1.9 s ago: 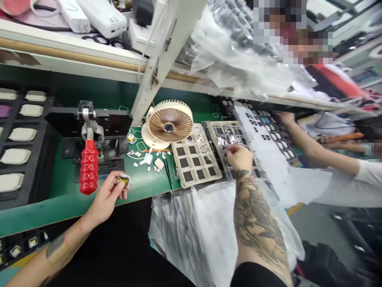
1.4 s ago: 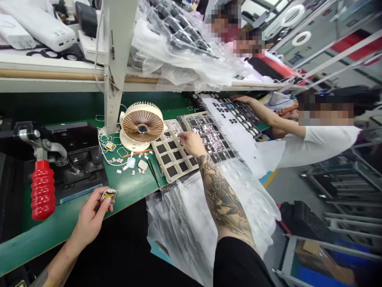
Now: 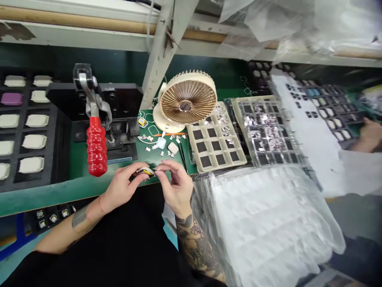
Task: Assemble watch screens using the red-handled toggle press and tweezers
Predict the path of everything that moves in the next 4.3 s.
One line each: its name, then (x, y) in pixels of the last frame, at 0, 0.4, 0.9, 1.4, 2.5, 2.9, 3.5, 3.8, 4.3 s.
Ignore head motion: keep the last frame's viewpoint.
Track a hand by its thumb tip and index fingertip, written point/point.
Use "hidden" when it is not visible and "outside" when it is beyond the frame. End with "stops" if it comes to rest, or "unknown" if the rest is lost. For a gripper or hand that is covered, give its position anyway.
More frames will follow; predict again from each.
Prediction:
red toggle press handle: (97, 147) (97, 147) (97, 147) (97, 147) (97, 147) (97, 147) (122, 149) outside outside
smartwatch body: (145, 171) (141, 172) (160, 175) (157, 177) (120, 171) (126, 173) (102, 169) (98, 176) (98, 168)
smartwatch body: hidden hidden hidden hidden hidden hidden hidden (90, 149) (117, 150)
white watch back cover: hidden hidden hidden hidden (120, 170) (125, 172) (102, 168) (98, 176) (98, 168)
left hand: (147, 174)/(150, 168) (144, 170)/(145, 168) (163, 180)/(160, 169) (162, 180)/(157, 163) (118, 173)/(120, 161) (122, 177)/(125, 167) (107, 173)/(102, 163) (101, 182)/(99, 171) (100, 173)/(101, 160)
right hand: (159, 170)/(157, 163) (142, 179)/(142, 164) (236, 212)/(240, 202) (304, 256)/(303, 243) (124, 176)/(122, 168) (130, 171)/(126, 170) (71, 159)/(51, 121) (120, 161)/(109, 149) (122, 155)/(112, 146)

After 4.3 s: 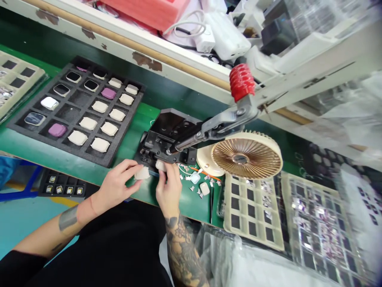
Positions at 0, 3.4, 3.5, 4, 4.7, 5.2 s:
black tweezers: (212, 203) (209, 204) (207, 200) (188, 204) (198, 198) (234, 155)
smartwatch body: hidden (112, 153) (145, 175) (161, 181) (162, 179) (164, 184)
left hand: (142, 178)/(148, 168) (125, 158)/(129, 147) (145, 173)/(147, 164) (166, 188)/(167, 178) (169, 182)/(168, 171) (166, 187)/(165, 176)
right hand: (163, 171)/(159, 159) (206, 201)/(209, 198) (206, 199)/(207, 196) (176, 194)/(179, 192) (191, 192)/(191, 191) (236, 161)/(231, 161)

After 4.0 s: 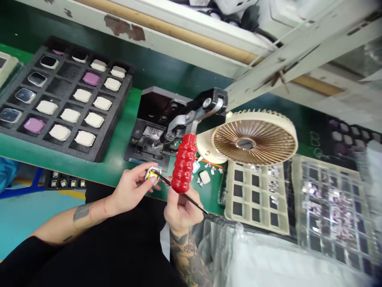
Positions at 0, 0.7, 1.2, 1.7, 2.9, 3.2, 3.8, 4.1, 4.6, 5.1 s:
black tweezers: (184, 195) (195, 189) (236, 140) (211, 189) stops
smartwatch body: (153, 174) (155, 171) (158, 176) (165, 184) (169, 180) (155, 176) (161, 184) (159, 188) (171, 188) (168, 186)
left hand: (159, 180)/(161, 170) (161, 174)/(161, 162) (160, 178)/(160, 167) (166, 187)/(167, 181) (171, 182)/(171, 178) (161, 175)/(161, 174) (162, 187)/(161, 189) (167, 188)/(155, 193) (176, 198)/(173, 183) (173, 194)/(169, 178)
right hand: (170, 187)/(172, 184) (186, 184)/(187, 182) (238, 147)/(232, 147) (210, 200)/(217, 191) (251, 192)/(247, 192) (182, 182)/(182, 180) (167, 183)/(163, 180) (157, 197)/(163, 184) outside/(297, 283) unknown

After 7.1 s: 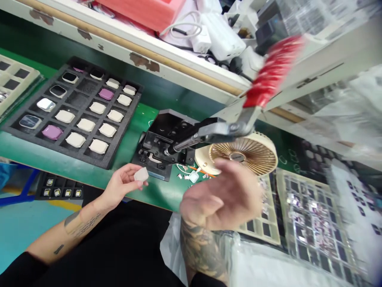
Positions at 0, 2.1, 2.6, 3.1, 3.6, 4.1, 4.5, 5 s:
red toggle press handle: (273, 72) hidden (183, 172) stops
black tweezers: hidden hidden (215, 195) (202, 206) (195, 208) (190, 194) (195, 198) (252, 157)
smartwatch body: hidden hidden hidden hidden (159, 190) (159, 187) (160, 186) (160, 182)
left hand: (145, 183)/(143, 172) (83, 78)/(91, 78) unknown

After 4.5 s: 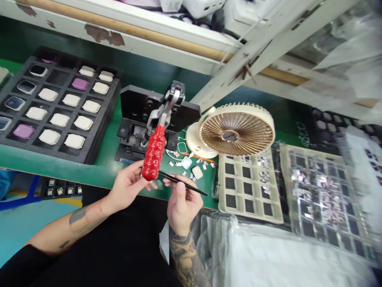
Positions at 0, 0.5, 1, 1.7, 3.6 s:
black tweezers: (182, 184) (227, 131) (209, 186) stops
smartwatch body: (144, 175) (147, 171) (159, 178) (155, 181) (158, 182)
left hand: (153, 175)/(155, 163) (150, 175)/(150, 162) (160, 181)/(160, 176) (156, 183)/(157, 178) (158, 185)/(160, 176)
right hand: (176, 181)/(175, 176) (227, 133)/(220, 132) (203, 192)/(208, 184) (274, 166)/(271, 164) (264, 145)/(269, 143)

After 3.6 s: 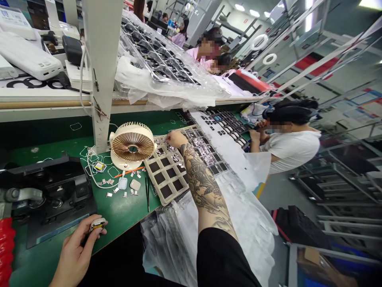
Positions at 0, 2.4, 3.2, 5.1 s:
smartwatch body: (98, 225) (84, 224) (117, 227) hidden
left hand: (98, 228)/(99, 216) (86, 222)/(84, 218) (114, 230)/(121, 226) unknown

